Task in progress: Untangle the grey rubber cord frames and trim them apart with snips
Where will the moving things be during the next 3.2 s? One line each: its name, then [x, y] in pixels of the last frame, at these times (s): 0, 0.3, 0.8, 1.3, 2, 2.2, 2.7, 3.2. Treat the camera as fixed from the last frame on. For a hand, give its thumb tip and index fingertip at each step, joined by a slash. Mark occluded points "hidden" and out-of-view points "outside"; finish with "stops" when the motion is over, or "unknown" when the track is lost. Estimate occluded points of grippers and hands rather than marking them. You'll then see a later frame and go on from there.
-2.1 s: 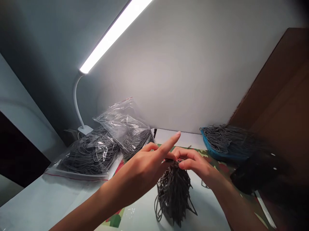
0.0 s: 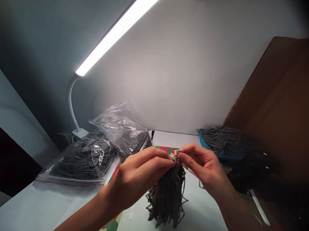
bundle of grey rubber cord frames: [167, 194] [171, 178] [183, 176] [176, 172] [174, 171] [176, 185] [176, 172] [164, 191]
left hand: [166, 166]/[175, 168] [165, 166]/[174, 167] [172, 185]/[181, 193] [168, 157]/[169, 165] [169, 157]/[161, 170] [170, 167]/[160, 176] [171, 199]/[167, 201] [163, 143]/[164, 160]
right hand: [177, 154]/[176, 159] [181, 145]/[181, 150] [182, 139]/[182, 144] [184, 146]/[185, 151] [186, 155]/[178, 153] [185, 151]/[173, 147] [184, 142]/[179, 145] [176, 160]/[175, 160]

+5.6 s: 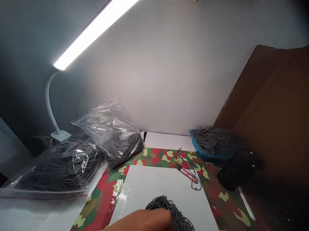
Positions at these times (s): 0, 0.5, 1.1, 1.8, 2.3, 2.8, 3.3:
bundle of grey rubber cord frames: hidden hidden outside [130, 229] [137, 188] [154, 176] [173, 183]
single grey rubber cord loop: [196, 182] [196, 182] [196, 176] [219, 144] hidden hidden hidden

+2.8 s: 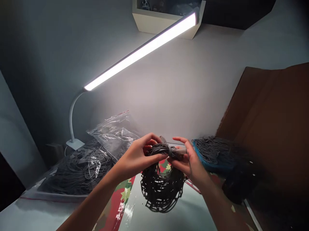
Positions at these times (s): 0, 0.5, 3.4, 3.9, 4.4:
bundle of grey rubber cord frames: [162, 178] [178, 186] hidden hidden hidden
single grey rubber cord loop: hidden hidden hidden [198, 145] [172, 158]
clear zip bag with small cord bunch: [118, 135] [118, 135] [118, 135] [120, 143] [121, 146]
left hand: [169, 155]/[163, 148] [177, 179]/[175, 167] unknown
right hand: [166, 162]/[173, 140] [175, 169]/[176, 143] unknown

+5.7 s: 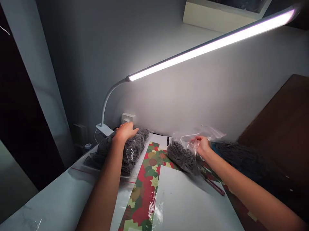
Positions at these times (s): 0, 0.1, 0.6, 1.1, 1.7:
clear zip bag with small cord bunch: [188, 152] [186, 144] [169, 149] stops
left hand: [139, 131]/[136, 127] [133, 131]/[130, 128] [127, 122]/[126, 121] [106, 175]/[93, 189] [120, 179]/[116, 179]
right hand: [194, 130]/[192, 130] [189, 124]/[189, 123] [127, 182]/[119, 177] [109, 176]/[111, 172] [113, 176]/[116, 177]

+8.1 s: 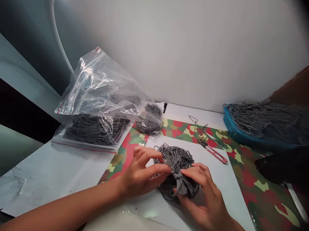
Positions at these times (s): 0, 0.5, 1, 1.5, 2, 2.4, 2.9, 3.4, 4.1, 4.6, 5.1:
bundle of grey rubber cord frames: [176, 172] [174, 172] [174, 175] [174, 175] [176, 176] [175, 176] [172, 175] [171, 175] [170, 177] [172, 177] [169, 180]
grey fabric tie strip: [179, 179] [176, 171] [175, 176] [175, 174] [177, 176] [174, 180] [174, 179] [173, 176] [169, 182] [168, 187] hidden
left hand: [164, 166]/[168, 170] [170, 171]/[169, 169] [169, 173]/[173, 176] [171, 173]/[172, 172] [172, 174]/[173, 176] [169, 173]/[173, 176] [161, 171]/[166, 178] [168, 166]/[164, 168] [164, 161]/[168, 174] [172, 172]/[169, 176] [168, 171]/[167, 173]
right hand: [183, 188]/[181, 173] [180, 181]/[178, 169] [183, 176]/[179, 176] [183, 175]/[177, 175] [184, 173]/[181, 180] [183, 179]/[176, 184] [188, 185]/[180, 190] [188, 183]/[181, 189] [189, 193]/[180, 203] [179, 195]/[182, 214] unknown

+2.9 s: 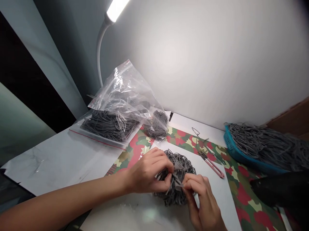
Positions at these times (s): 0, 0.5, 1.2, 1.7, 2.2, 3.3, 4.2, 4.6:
bundle of grey rubber cord frames: [176, 176] [175, 177] [174, 178] [175, 178] [172, 181] [172, 181] [181, 175] [188, 184]
grey fabric tie strip: [177, 180] [176, 178] [173, 182] [171, 187] hidden [195, 176] hidden hidden
left hand: [167, 171]/[171, 177] [174, 167]/[168, 170] [172, 162]/[171, 176] [177, 174]/[171, 178] [172, 172]/[170, 175] [175, 183]/[175, 167] [209, 206]/[209, 149] [188, 206]/[191, 162]
right hand: [188, 188]/[182, 190] [189, 187]/[183, 190] [189, 196]/[181, 202] [180, 196]/[182, 212] unknown

